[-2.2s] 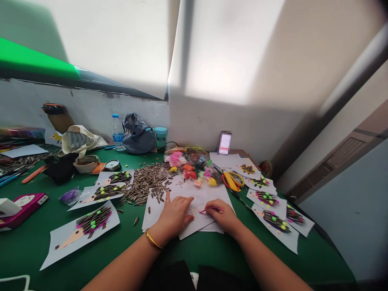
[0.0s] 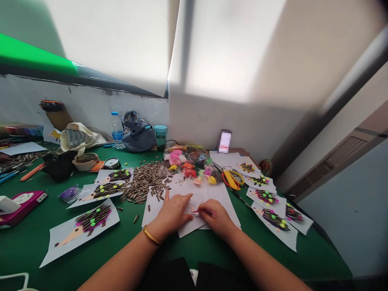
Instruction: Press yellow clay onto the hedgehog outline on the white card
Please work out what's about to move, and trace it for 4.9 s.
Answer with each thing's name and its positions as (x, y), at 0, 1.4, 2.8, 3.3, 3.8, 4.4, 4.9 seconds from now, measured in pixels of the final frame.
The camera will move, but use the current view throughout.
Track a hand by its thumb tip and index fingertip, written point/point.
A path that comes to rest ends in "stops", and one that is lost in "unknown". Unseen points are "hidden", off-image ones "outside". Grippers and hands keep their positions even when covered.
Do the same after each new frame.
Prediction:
pink plastic clay tool: (202, 212) (209, 208) (199, 207) (197, 210) (195, 210) (195, 209) (202, 203)
right hand: (201, 211)/(198, 214) (207, 207)/(200, 207) (202, 207)/(200, 207) (200, 209)/(198, 211) (200, 209)/(198, 211) (200, 208)/(198, 209) (208, 203)/(204, 200)

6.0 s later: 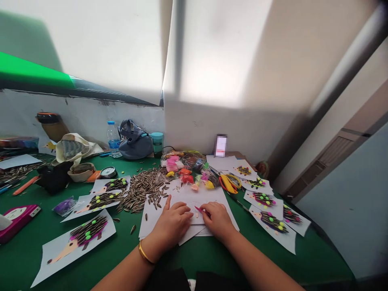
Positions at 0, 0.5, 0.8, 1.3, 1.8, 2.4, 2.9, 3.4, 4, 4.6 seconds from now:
pink plastic clay tool: (201, 210) (204, 206) (210, 211) (210, 211) (210, 211) (210, 211) (210, 211) (206, 207) stops
bag of yellow clay: (209, 185) (209, 185) (208, 184) (195, 188) stops
bag of red clay: (187, 179) (187, 179) (187, 179) (176, 179) stops
thin metal needle tool: hidden hidden hidden hidden (210, 169) (216, 165) (201, 179) (205, 184) stops
left hand: (188, 223)/(195, 220) (190, 224)/(196, 220) (185, 217)/(190, 211) (186, 219)/(191, 213) (186, 219)/(190, 214) (186, 218)/(190, 215) (187, 218)/(190, 215) (186, 220)/(191, 212) (189, 225)/(194, 222) (190, 229)/(200, 222)
right hand: (204, 212)/(200, 211) (207, 205)/(203, 205) (208, 189)/(213, 174) (199, 181)/(199, 178) (210, 172)/(213, 170) (214, 184)/(211, 181) (214, 190)/(211, 187) (207, 204)/(210, 205) (209, 203)/(208, 206) (207, 206)/(203, 205)

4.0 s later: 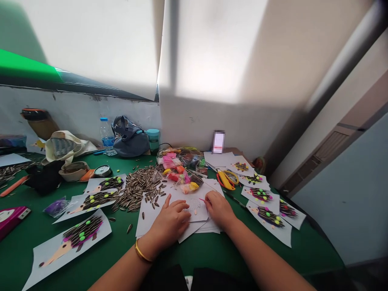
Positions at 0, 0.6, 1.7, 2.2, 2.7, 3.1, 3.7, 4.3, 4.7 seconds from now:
pink plastic clay tool: (204, 201) (203, 203) (206, 209) (204, 210) (204, 210) (205, 206) (206, 206) (205, 207) (212, 201)
left hand: (187, 223)/(192, 220) (187, 227)/(197, 219) (186, 227)/(199, 222) (186, 227)/(199, 221) (187, 227)/(199, 221) (186, 226)/(199, 218) (187, 225)/(199, 213) (195, 224)/(199, 215) (185, 212)/(190, 198)
right hand: (206, 201)/(205, 203) (204, 203)/(200, 203) (207, 211)/(202, 212) (207, 210)/(202, 211) (206, 211)/(202, 211) (206, 208)/(202, 208) (204, 207)/(201, 208) (204, 208)/(200, 208) (212, 201)/(205, 196)

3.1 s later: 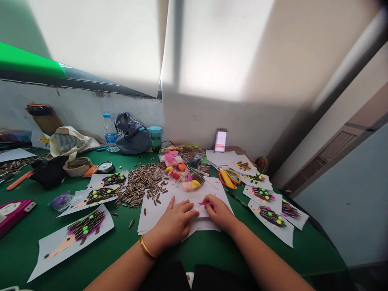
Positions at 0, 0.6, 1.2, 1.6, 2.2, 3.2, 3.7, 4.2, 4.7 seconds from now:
pink plastic clay tool: (207, 204) (207, 204) (206, 204) (214, 199) hidden hidden hidden (213, 195) (213, 195)
white card with hedgehog outline: (194, 210) (194, 210) (194, 210) (194, 210) (191, 209) (186, 209) (187, 210) (187, 210) (191, 213)
left hand: (187, 223)/(200, 215) (188, 222)/(200, 211) (196, 221)/(201, 212) (186, 209)/(192, 195) (186, 226)/(187, 196) (171, 198)/(173, 194) (166, 189)/(167, 191) (191, 210)/(192, 203) (190, 230)/(195, 200)
right hand: (208, 206)/(203, 206) (206, 205)/(202, 206) (206, 205)/(202, 205) (214, 199)/(207, 194) (202, 211)/(198, 201) (202, 207)/(194, 204) (202, 203)/(194, 199) (197, 209)/(195, 210) (199, 204)/(196, 204)

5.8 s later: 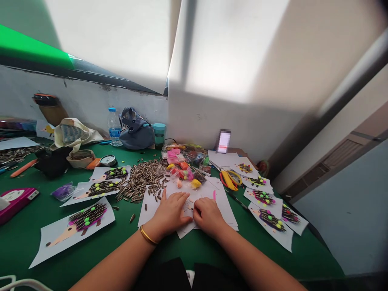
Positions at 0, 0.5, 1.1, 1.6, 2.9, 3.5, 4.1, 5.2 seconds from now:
right hand: (196, 210)/(197, 213) (195, 210)/(195, 212) (195, 210)/(196, 213) (197, 210)/(197, 212) (198, 207)/(196, 207) stops

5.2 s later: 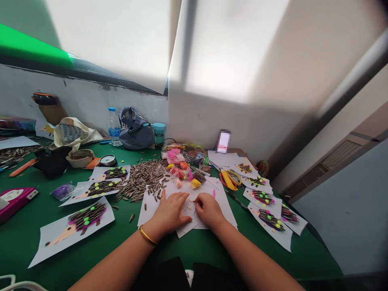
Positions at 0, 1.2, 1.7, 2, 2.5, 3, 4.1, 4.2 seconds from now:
bag of yellow clay: (196, 184) (196, 184) (196, 184) (196, 184) (196, 184) (196, 184) (180, 175) (180, 175)
left hand: (190, 219)/(190, 195) (188, 237)/(190, 197) (186, 234)/(194, 199) (186, 211)/(189, 192) (172, 199)/(182, 193) (174, 200)/(183, 197) stops
right hand: (199, 204)/(196, 204) (204, 203)/(201, 202) (206, 200)/(199, 192) (209, 196)/(202, 189) (208, 194)/(202, 189) (207, 192)/(201, 186) (203, 184)/(202, 190) (202, 186)/(202, 189)

